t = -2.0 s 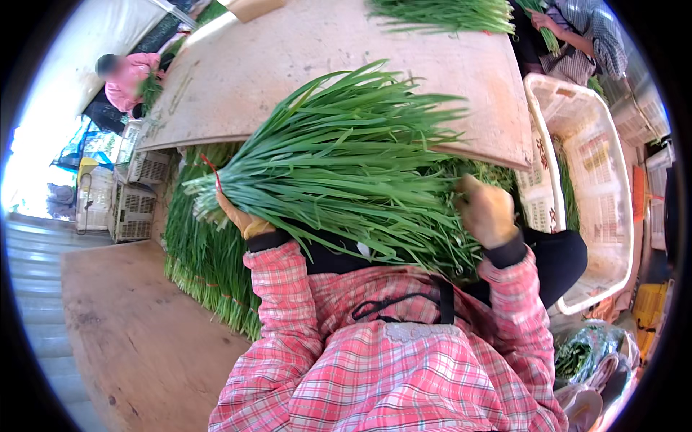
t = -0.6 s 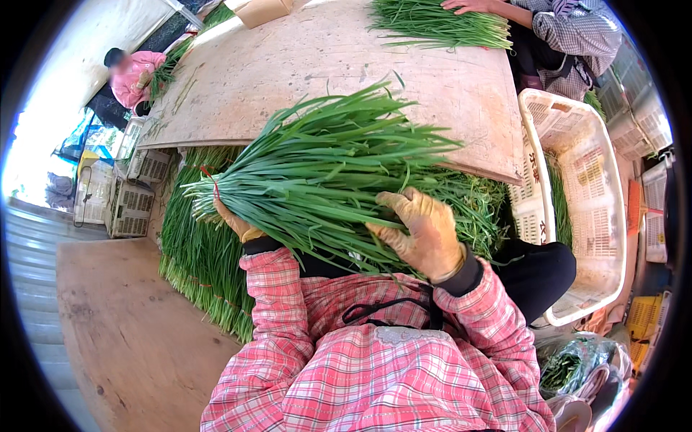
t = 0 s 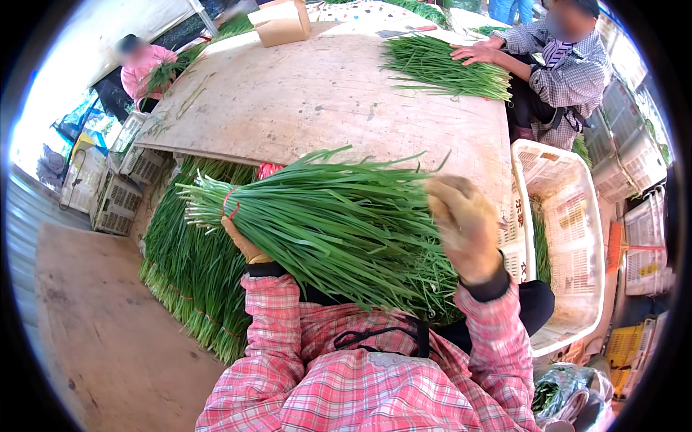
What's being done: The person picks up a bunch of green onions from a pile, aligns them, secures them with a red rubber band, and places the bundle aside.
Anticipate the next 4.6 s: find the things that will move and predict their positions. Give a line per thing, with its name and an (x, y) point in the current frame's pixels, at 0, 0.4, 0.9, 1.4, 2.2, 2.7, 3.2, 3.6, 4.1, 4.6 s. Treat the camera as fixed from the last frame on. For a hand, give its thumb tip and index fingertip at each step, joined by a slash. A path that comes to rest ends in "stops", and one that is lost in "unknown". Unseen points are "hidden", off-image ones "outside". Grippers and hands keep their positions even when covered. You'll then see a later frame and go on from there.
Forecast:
green onion bundle tied with red string: (319, 221) (314, 221) (320, 224) (319, 222) (322, 226) (373, 233) (259, 182) (137, 262) (205, 220) (204, 212)
left hand: (223, 218)/(240, 190) (229, 219)/(252, 192) (235, 217)/(259, 190) (239, 215)/(262, 192) (243, 218)/(267, 192) (357, 231)/(358, 196) (282, 218)/(275, 194) (146, 271)/(137, 259) (193, 220)/(191, 205) (213, 219)/(200, 200)
right hand: (430, 200)/(432, 181) (438, 210)/(435, 210) (406, 238)/(404, 232) (395, 245)/(403, 241) (433, 252)/(439, 247) (387, 299)/(415, 229) (300, 239)/(309, 178) (387, 235)/(391, 220) (406, 253)/(410, 242) (395, 265)/(398, 256)

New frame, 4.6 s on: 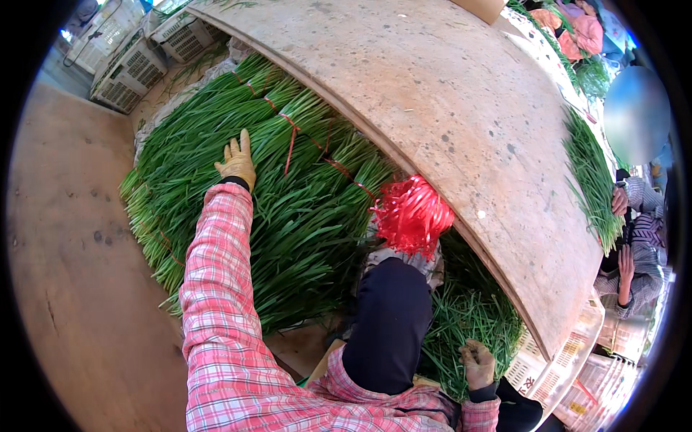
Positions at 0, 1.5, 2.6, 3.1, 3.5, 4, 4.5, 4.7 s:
red plastic tie string: hidden hidden hidden (430, 258) (403, 305) (513, 318) (522, 229) (494, 239)
left hand: (252, 166)/(244, 132) (426, 192)/(415, 184) (402, 201)/(398, 196) (419, 203)/(417, 204) (416, 212)/(418, 215) (494, 353)/(502, 338) (498, 198)/(499, 200) (486, 190)/(501, 175)
right hand: (465, 351)/(468, 341) (458, 358)/(458, 352) (406, 242)/(410, 235) (436, 255)/(431, 260) (416, 374)/(415, 376) (510, 343)/(502, 337) (563, 274)/(560, 268) (558, 288)/(557, 283)

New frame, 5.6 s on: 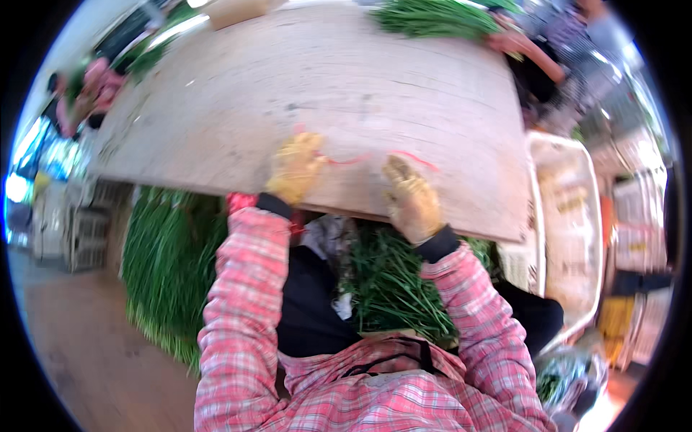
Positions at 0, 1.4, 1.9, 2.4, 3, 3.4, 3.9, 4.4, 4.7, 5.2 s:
red plastic tie string: (362, 160) (339, 138) stops
large loose bunch of green onions: hidden (538, 244) (538, 244) (530, 243) (528, 239) (528, 238) (526, 240) (538, 243) (536, 242) (553, 248)
left hand: (323, 161)/(319, 140) (433, 191)/(436, 175) (438, 190)/(445, 175) stops
right hand: (388, 195)/(385, 165) (523, 272)/(528, 273) (512, 282)/(508, 281) (514, 288)/(529, 285) (515, 287)/(517, 287) (515, 285)/(520, 283) (514, 284)/(518, 283) (528, 278)/(528, 276) (524, 275)/(521, 271) (548, 263)/(540, 268)

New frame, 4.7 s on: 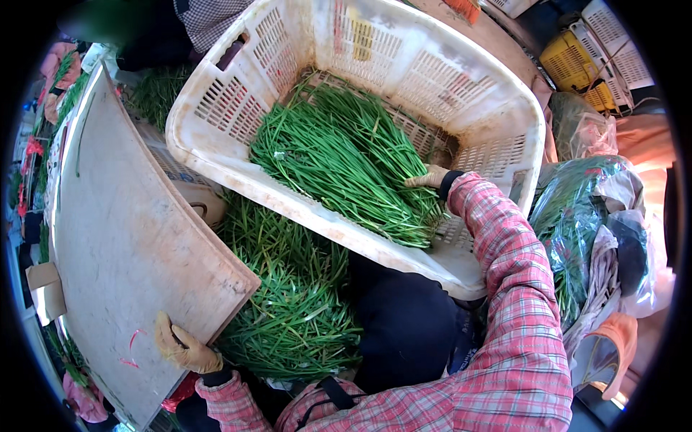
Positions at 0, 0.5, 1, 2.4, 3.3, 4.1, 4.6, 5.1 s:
red plastic tie string: (131, 345) (131, 345) (131, 345) (131, 345) (131, 345) (144, 332) (130, 350) (128, 381)
large loose bunch of green onions: (376, 138) (383, 147) (368, 169) (167, 328) (165, 316) (166, 312) (161, 323) (163, 320)
left hand: (174, 328)/(162, 315) (318, 224)/(318, 188) (381, 171)/(387, 176) (201, 372)/(203, 349) (222, 359)/(211, 335) (155, 335)/(132, 333) (141, 357)/(119, 355) (209, 367)/(211, 348)
right hand: (405, 183)/(404, 173) (399, 171)/(402, 175) (422, 145)/(415, 155) (238, 355)/(246, 322) (215, 358)/(208, 331) (219, 351)/(217, 329) (215, 356)/(214, 342) (212, 347)/(215, 332)

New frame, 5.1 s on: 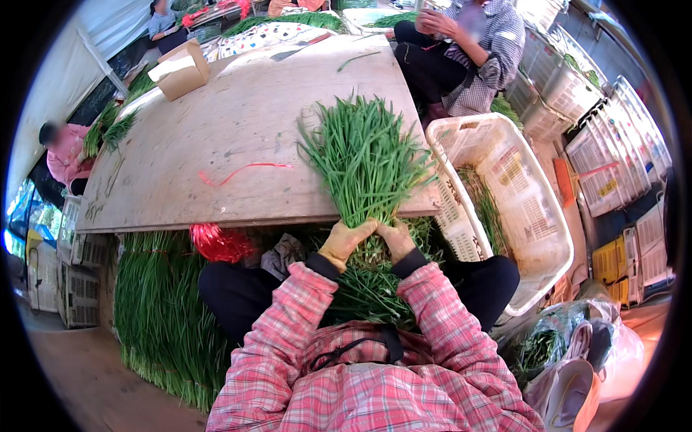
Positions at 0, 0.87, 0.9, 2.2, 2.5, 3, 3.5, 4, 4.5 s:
large loose bunch of green onions: (364, 178) (371, 201) (371, 201) (381, 199) (421, 206) (537, 180) (443, 203) (409, 151) (423, 98)
small loose bunch of green onions: hidden hidden hidden hidden (341, 193) (342, 187) (358, 190) stops
left hand: (369, 223)/(372, 220) (365, 239)/(369, 232) (364, 239)/(368, 233) (371, 244)/(378, 233) (339, 234)/(343, 228) (332, 218)/(330, 219) (384, 292)/(399, 249) (429, 171)/(429, 151) (437, 156)/(438, 119)
right hand: (381, 218)/(378, 217) (370, 251)/(382, 223) (370, 251)/(381, 224) (379, 248)/(388, 224) (424, 243)/(416, 234) (532, 247)/(520, 214) (438, 305)/(439, 255) (419, 267)/(426, 212) (408, 165)/(426, 119)

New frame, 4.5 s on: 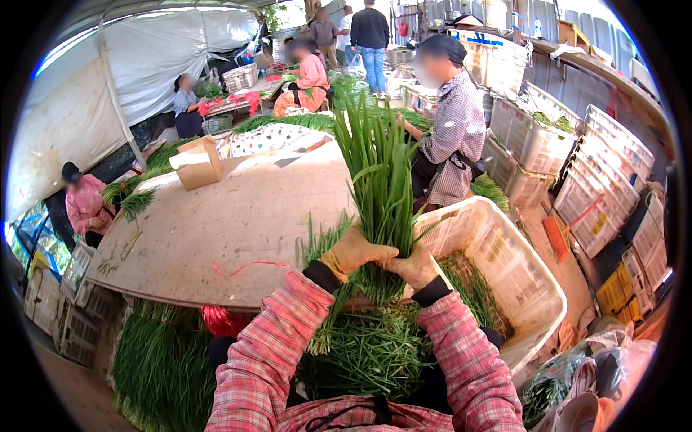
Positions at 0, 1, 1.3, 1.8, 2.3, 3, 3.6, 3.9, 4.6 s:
large loose bunch of green onions: (384, 205) (374, 209) (327, 212) (273, 249) (268, 283) (267, 308) (265, 301) (241, 291) (250, 309)
left hand: (394, 251)/(396, 221) (388, 188)/(387, 184) (316, 161)/(327, 175) (221, 177)/(226, 186) (204, 199)/(212, 215) (186, 218)/(189, 230) (186, 230)/(183, 248) (168, 220)/(167, 236) (175, 226)/(172, 244)
right hand: (376, 261)/(391, 221) (364, 258)/(381, 228) (374, 281)/(381, 265) (389, 351)/(391, 347) (334, 298)/(341, 291) (323, 302)/(307, 304) (386, 348)/(382, 353) (396, 344)/(397, 322) (340, 336)/(339, 307)

